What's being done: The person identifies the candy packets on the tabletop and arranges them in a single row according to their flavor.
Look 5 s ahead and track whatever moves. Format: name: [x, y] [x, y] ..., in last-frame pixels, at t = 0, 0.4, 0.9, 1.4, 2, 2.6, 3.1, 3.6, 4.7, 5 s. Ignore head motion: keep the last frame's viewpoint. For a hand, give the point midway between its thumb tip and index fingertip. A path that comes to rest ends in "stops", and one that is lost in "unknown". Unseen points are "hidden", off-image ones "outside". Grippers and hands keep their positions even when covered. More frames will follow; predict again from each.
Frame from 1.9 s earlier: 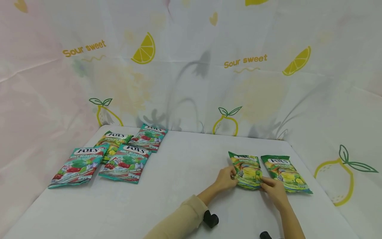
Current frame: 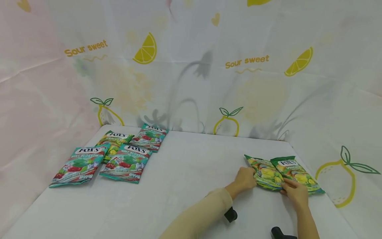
left hand: [252, 180] [253, 184] [251, 182] [248, 185] [249, 185] [250, 187] [250, 189] [247, 188] [234, 182] [228, 180]
right hand: [282, 183] [281, 182] [280, 183] [280, 185] [280, 187] [280, 187] [280, 187] [277, 182] [257, 178] [253, 178]

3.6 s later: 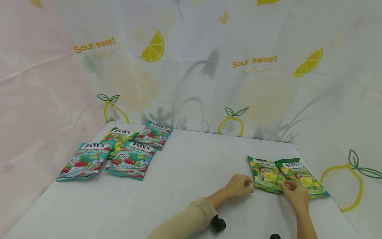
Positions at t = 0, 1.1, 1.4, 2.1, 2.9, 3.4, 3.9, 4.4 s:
left hand: [251, 188] [238, 182] [232, 180] [220, 178] [206, 172] [200, 170] [194, 170] [188, 170]
right hand: [282, 184] [261, 179] [257, 179] [246, 178] [233, 177] [228, 175] [222, 171] [219, 170]

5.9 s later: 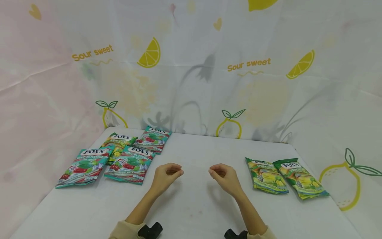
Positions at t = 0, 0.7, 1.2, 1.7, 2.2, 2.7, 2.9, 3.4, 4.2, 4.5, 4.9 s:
left hand: [179, 171] [171, 169] [169, 169] [167, 168] [162, 165] [157, 163] [155, 162] [147, 162] [139, 164] [137, 165] [132, 164]
right hand: [206, 172] [194, 171] [191, 172] [189, 174] [180, 174] [170, 176] [167, 175] [161, 173] [155, 172] [152, 171] [149, 171]

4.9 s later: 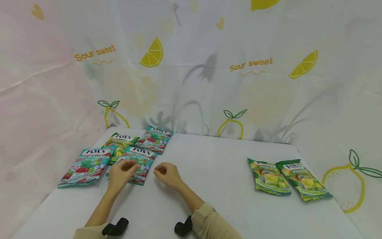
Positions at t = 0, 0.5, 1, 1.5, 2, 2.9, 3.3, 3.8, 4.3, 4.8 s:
left hand: [134, 164] [130, 162] [126, 160] [119, 160] [116, 159] [117, 160] [114, 156] [114, 155] [110, 155] [109, 156]
right hand: [150, 172] [145, 168] [139, 167] [137, 165] [135, 163] [135, 163] [135, 160] [132, 155] [135, 154] [138, 157]

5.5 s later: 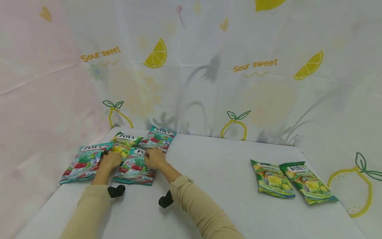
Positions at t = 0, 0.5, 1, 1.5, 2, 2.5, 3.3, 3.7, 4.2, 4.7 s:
green and yellow Fox's candy packet: [124, 146] [125, 146] [123, 148] [124, 148] [125, 142] [120, 141] [129, 144] [134, 146] [142, 151] [154, 155]
teal Fox's candy packet: [135, 167] [136, 167] [136, 167] [134, 171] [135, 174] stops
right hand: [141, 155] [142, 155] [142, 154] [144, 155] [145, 155] [143, 154] [138, 153] [145, 154] [153, 158] [166, 162]

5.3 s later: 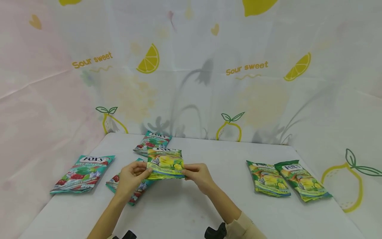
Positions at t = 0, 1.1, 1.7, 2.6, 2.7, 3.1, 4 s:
green and yellow Fox's candy packet: [165, 164] [193, 169] [208, 170] [225, 174] [227, 174] [229, 173] [233, 174]
left hand: [146, 168] [177, 174] [190, 177] [208, 182] [210, 182] [213, 181] [218, 181]
right hand: [177, 170] [205, 175] [221, 179] [240, 181] [241, 181] [244, 181] [249, 183]

